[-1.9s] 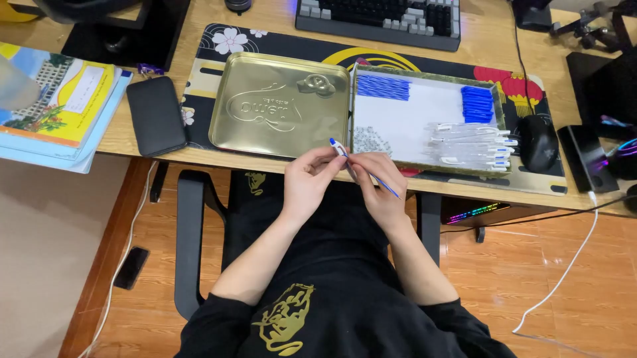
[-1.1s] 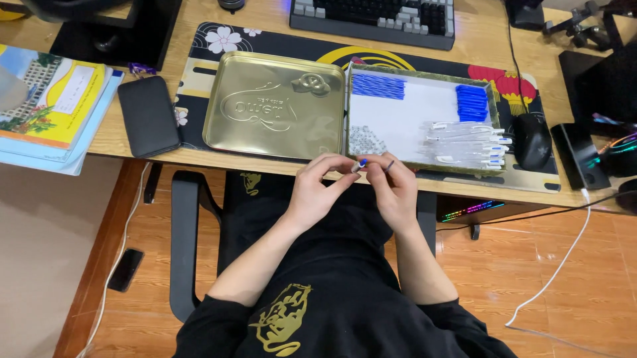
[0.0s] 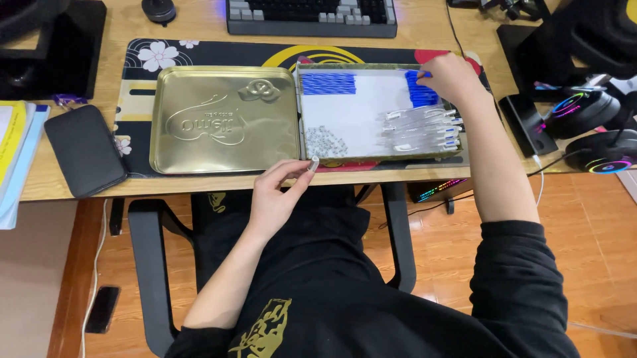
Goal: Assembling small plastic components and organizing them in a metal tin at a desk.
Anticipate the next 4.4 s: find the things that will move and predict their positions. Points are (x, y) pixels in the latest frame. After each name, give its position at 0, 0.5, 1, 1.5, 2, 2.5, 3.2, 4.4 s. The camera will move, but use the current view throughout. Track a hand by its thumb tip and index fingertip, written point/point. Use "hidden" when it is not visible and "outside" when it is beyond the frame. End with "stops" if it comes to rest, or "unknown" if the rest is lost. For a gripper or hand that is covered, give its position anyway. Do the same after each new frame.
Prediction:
clear pen barrel with white clip: (313, 166) (305, 178) (314, 171) (314, 168) (313, 169) (314, 172) (309, 168) (406, 43)
short blue pen plunger: (421, 75) (407, 85) (385, 102) (393, 98) (388, 78) (426, 67) hidden hidden
thin blue ink refill: (436, 72) (406, 56) (326, 155) (386, 80) (380, 81) (413, 65) (361, 168) (439, 63)
left hand: (311, 175)/(312, 165) (302, 170)/(299, 151) (274, 158)/(272, 159) (270, 156)/(269, 158) (270, 157)/(270, 161) (276, 158)/(274, 163) (277, 158)/(285, 162) (294, 164)/(299, 161)
right hand: (421, 81)/(423, 79) (405, 63)/(405, 76) (311, 155)/(297, 145) (389, 97)/(398, 95) (391, 85)/(390, 86) (426, 71)/(437, 69) (330, 161)/(323, 141) (396, 58)/(410, 62)

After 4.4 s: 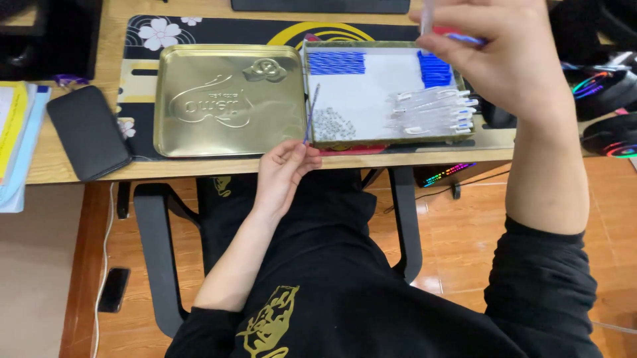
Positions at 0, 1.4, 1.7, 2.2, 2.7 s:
clear pen barrel with white clip: (427, 17) hidden (398, 79) (398, 79) hidden
thin blue ink refill: (464, 39) (389, 78) (356, 95) (406, 39) (336, 52)
thin blue ink refill: (312, 112) (325, 116) (297, 98) (314, 57) (320, 54)
left hand: (303, 148)/(308, 145) (301, 146)/(304, 143) (274, 130)/(276, 126) (311, 62)/(313, 66) (312, 59)/(308, 68)
right hand: (416, 33)/(431, 38) (347, 87)/(341, 90) (345, 121)/(338, 111) (416, 49)/(404, 51) (349, 56)/(342, 50)

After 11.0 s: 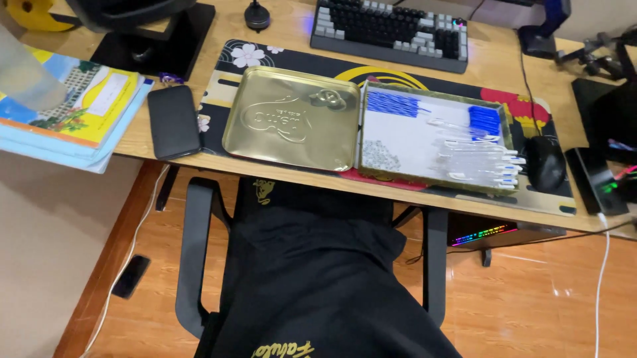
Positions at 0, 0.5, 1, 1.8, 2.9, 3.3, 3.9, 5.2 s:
clear pen barrel with white clip: hidden hidden hidden (479, 156) (352, 159) (355, 168) (360, 171) (359, 177)

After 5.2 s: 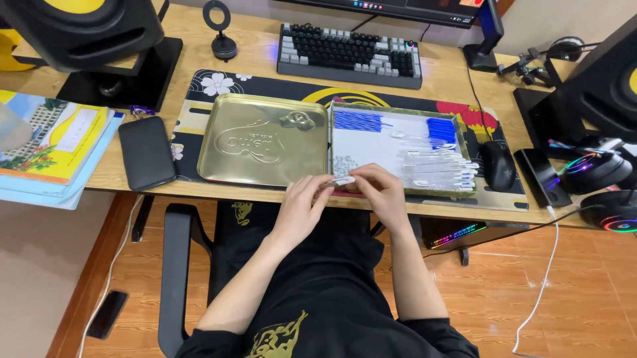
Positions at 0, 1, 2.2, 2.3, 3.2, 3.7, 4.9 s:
clear pen barrel with white clip: (336, 182) (336, 183) (318, 169) (320, 171) (329, 184) (323, 180) (317, 179)
thin blue ink refill: hidden (379, 129) (359, 158) (357, 170) (379, 170) (320, 182) (310, 183)
left hand: (332, 191)/(335, 180) (332, 191)/(335, 181) (324, 179)/(316, 157) (325, 182)/(319, 163) (332, 189)/(331, 181) (329, 186)/(327, 175) (324, 185)/(321, 175)
right hand: (356, 178)/(349, 174) (372, 137)/(367, 133) (379, 162)/(372, 158) (375, 173)/(366, 170) (376, 172)/(368, 170) (364, 166)/(357, 151) unknown

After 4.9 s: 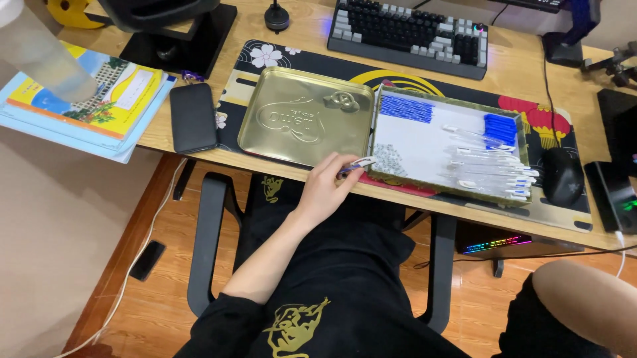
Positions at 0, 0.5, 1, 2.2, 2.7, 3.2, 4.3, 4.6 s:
clear pen barrel with white clip: (356, 165) (360, 166) (359, 165) (354, 162) (356, 164) (366, 177) (352, 181) (354, 185)
short blue pen plunger: hidden hidden hidden hidden (515, 98) (394, 167) (377, 176) (376, 177)
left hand: (362, 172)/(360, 161) (364, 173)/(364, 162) (362, 172)/(362, 163) (361, 168)/(359, 158) (363, 170)/(361, 163) (371, 182)/(381, 173) (366, 180)/(372, 173) (370, 183)/(374, 176)

